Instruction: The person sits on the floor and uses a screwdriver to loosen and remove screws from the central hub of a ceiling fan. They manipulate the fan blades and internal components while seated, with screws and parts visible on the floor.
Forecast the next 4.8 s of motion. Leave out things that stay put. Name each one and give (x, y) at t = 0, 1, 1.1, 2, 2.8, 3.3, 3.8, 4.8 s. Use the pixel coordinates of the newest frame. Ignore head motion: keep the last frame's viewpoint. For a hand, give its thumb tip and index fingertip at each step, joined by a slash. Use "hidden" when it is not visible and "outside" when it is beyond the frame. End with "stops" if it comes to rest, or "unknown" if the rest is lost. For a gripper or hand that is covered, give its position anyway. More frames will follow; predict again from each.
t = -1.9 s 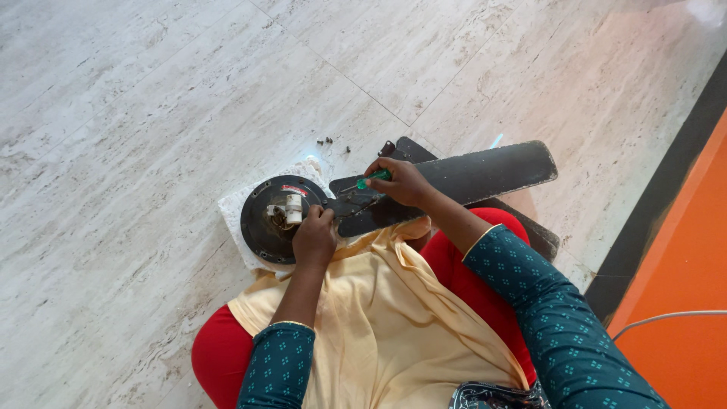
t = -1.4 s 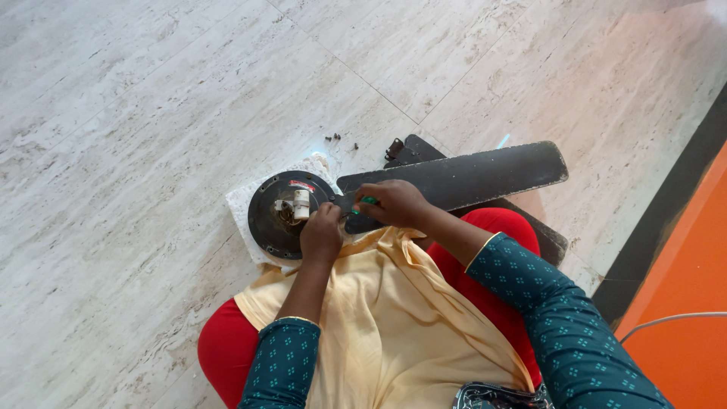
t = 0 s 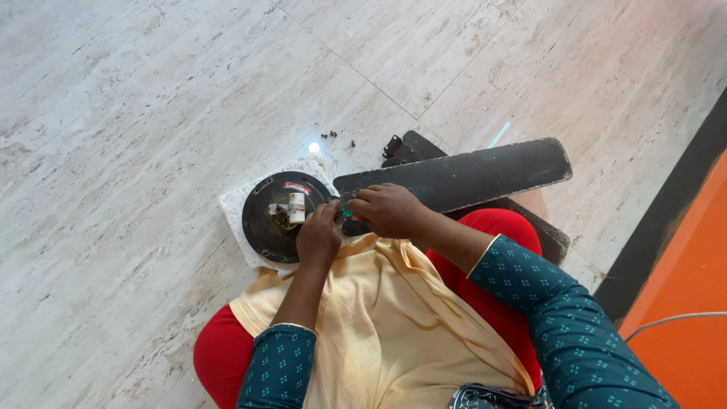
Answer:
right hand: (355, 219)/(350, 209) (361, 224)/(353, 217) (365, 224)/(351, 217) (356, 216)/(357, 208) (354, 214)/(357, 205) (339, 222)/(343, 199) (351, 216)/(350, 202) (348, 218)/(349, 206)

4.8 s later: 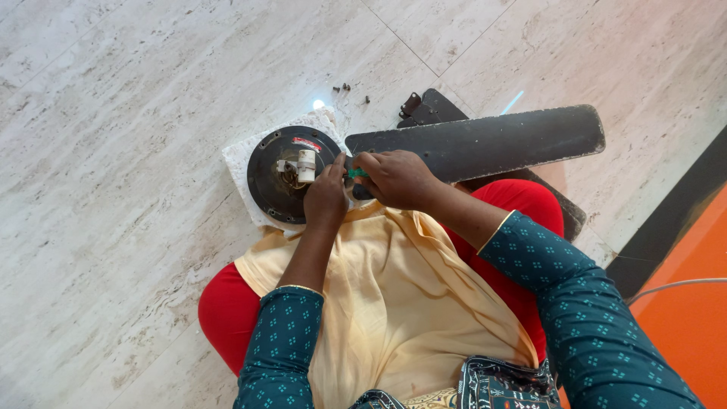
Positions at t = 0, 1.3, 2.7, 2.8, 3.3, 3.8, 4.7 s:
left hand: (340, 179)/(343, 151) (349, 181)/(344, 165) (352, 183)/(347, 165) (351, 183)/(349, 164) (350, 189)/(347, 154) stops
right hand: (357, 180)/(359, 167) (349, 180)/(347, 173) (348, 185)/(346, 166) (342, 191)/(358, 173) stops

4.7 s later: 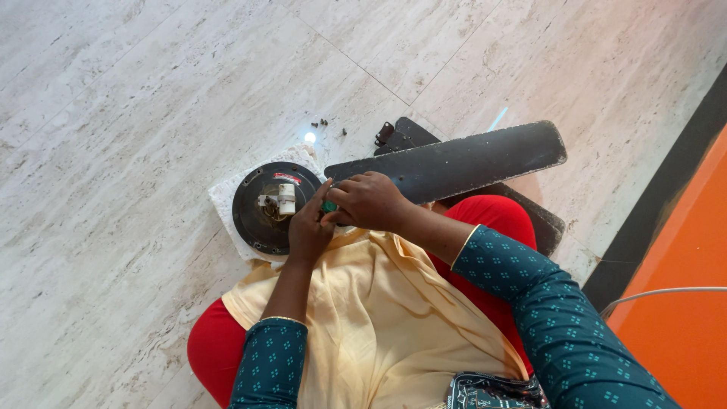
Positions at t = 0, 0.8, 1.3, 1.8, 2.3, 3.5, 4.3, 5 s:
green-handled screwdriver: (328, 207) (331, 207) (325, 205) (327, 201) (340, 172) (340, 181) stops
left hand: (332, 213)/(329, 181) (332, 214)/(330, 180) (331, 211)/(327, 179) (330, 208)/(323, 178) (325, 211)/(322, 194) (321, 209)/(322, 207) stops
right hand: (326, 221)/(336, 198) (321, 224)/(331, 192) (326, 218)/(333, 198) (324, 213)/(336, 194) (342, 174)/(346, 158) (340, 184)/(343, 168) (340, 192)/(340, 174) (343, 182)/(344, 167)

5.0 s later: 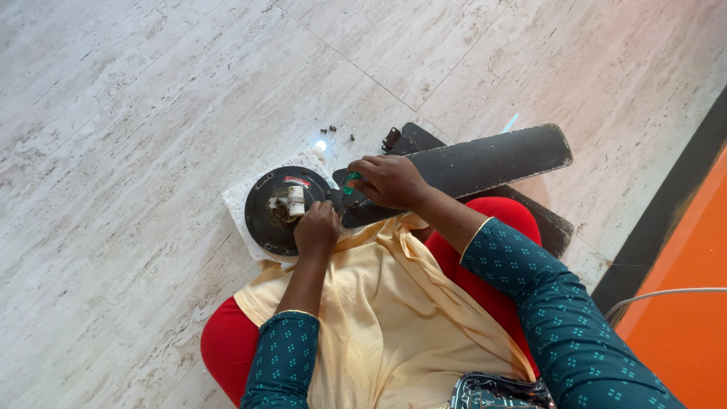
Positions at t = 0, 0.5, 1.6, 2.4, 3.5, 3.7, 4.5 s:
green-handled screwdriver: (350, 184) (348, 187) (347, 188) (339, 198) stops
left hand: (334, 210)/(329, 213) (334, 209)/(330, 213) (333, 210)/(329, 211) (333, 210)/(329, 209) (333, 211)/(330, 202) (336, 213)/(330, 200) (337, 215)/(329, 194)
right hand: (349, 184)/(351, 170) (347, 192)/(348, 177) (349, 192)/(345, 177) (349, 199)/(336, 188) stops

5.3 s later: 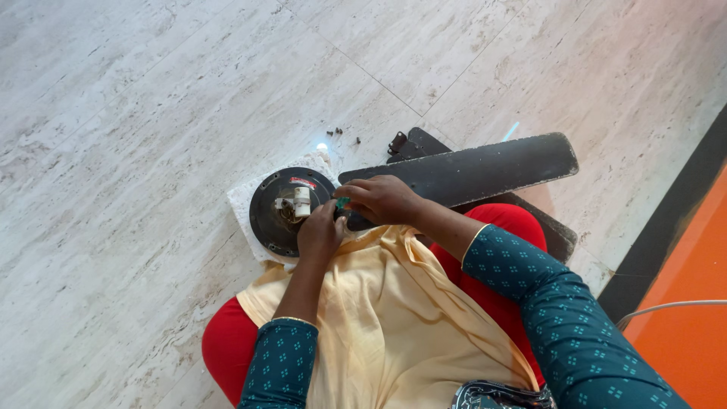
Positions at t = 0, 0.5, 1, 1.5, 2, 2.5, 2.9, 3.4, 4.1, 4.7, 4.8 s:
green-handled screwdriver: (342, 202) (341, 201) (342, 203) (343, 205) (344, 205) (345, 203) (344, 204) (346, 203) (350, 195) (355, 189) (354, 189)
left hand: (345, 219)/(336, 203) (341, 217)/(335, 205) (341, 218)/(336, 206) (341, 217)/(336, 207) (342, 217)/(337, 207) (343, 217)/(337, 207) (344, 217)/(337, 206) (344, 218)/(337, 206) (304, 213)/(291, 190) (306, 208)/(296, 191) (304, 205)/(294, 190)
right hand: (348, 210)/(337, 194) (356, 201)/(338, 193) (350, 205)/(339, 195) (355, 207)/(341, 197) (355, 206)/(340, 197) (354, 206)/(342, 196) (355, 206)/(342, 197) (357, 206)/(343, 196) (358, 198)/(349, 187) (355, 196)/(362, 178) (355, 196)/(361, 178)

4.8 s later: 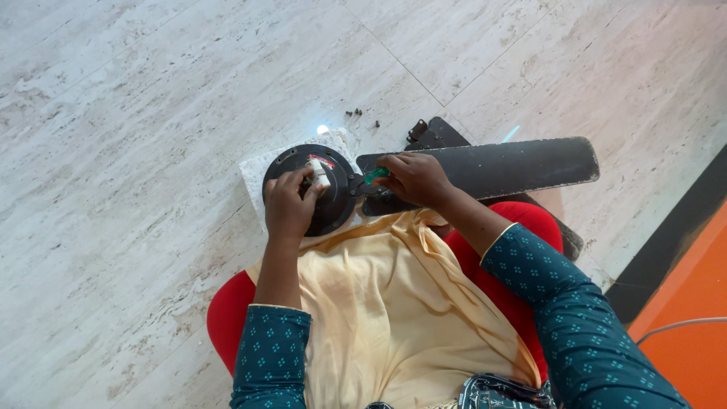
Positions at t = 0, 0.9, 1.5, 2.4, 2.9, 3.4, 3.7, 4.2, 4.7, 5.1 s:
green-handled screwdriver: (373, 176) (357, 182) (366, 186) hidden hidden hidden hidden hidden hidden (391, 190)
right hand: (374, 183)/(382, 165) (351, 189)/(367, 179) (376, 185)/(376, 181) (375, 188)/(373, 182) (373, 192)/(372, 185) (367, 192)/(369, 184) (370, 190)/(369, 183) (366, 200)/(369, 201) (376, 203)/(378, 197) (386, 202)/(399, 182)

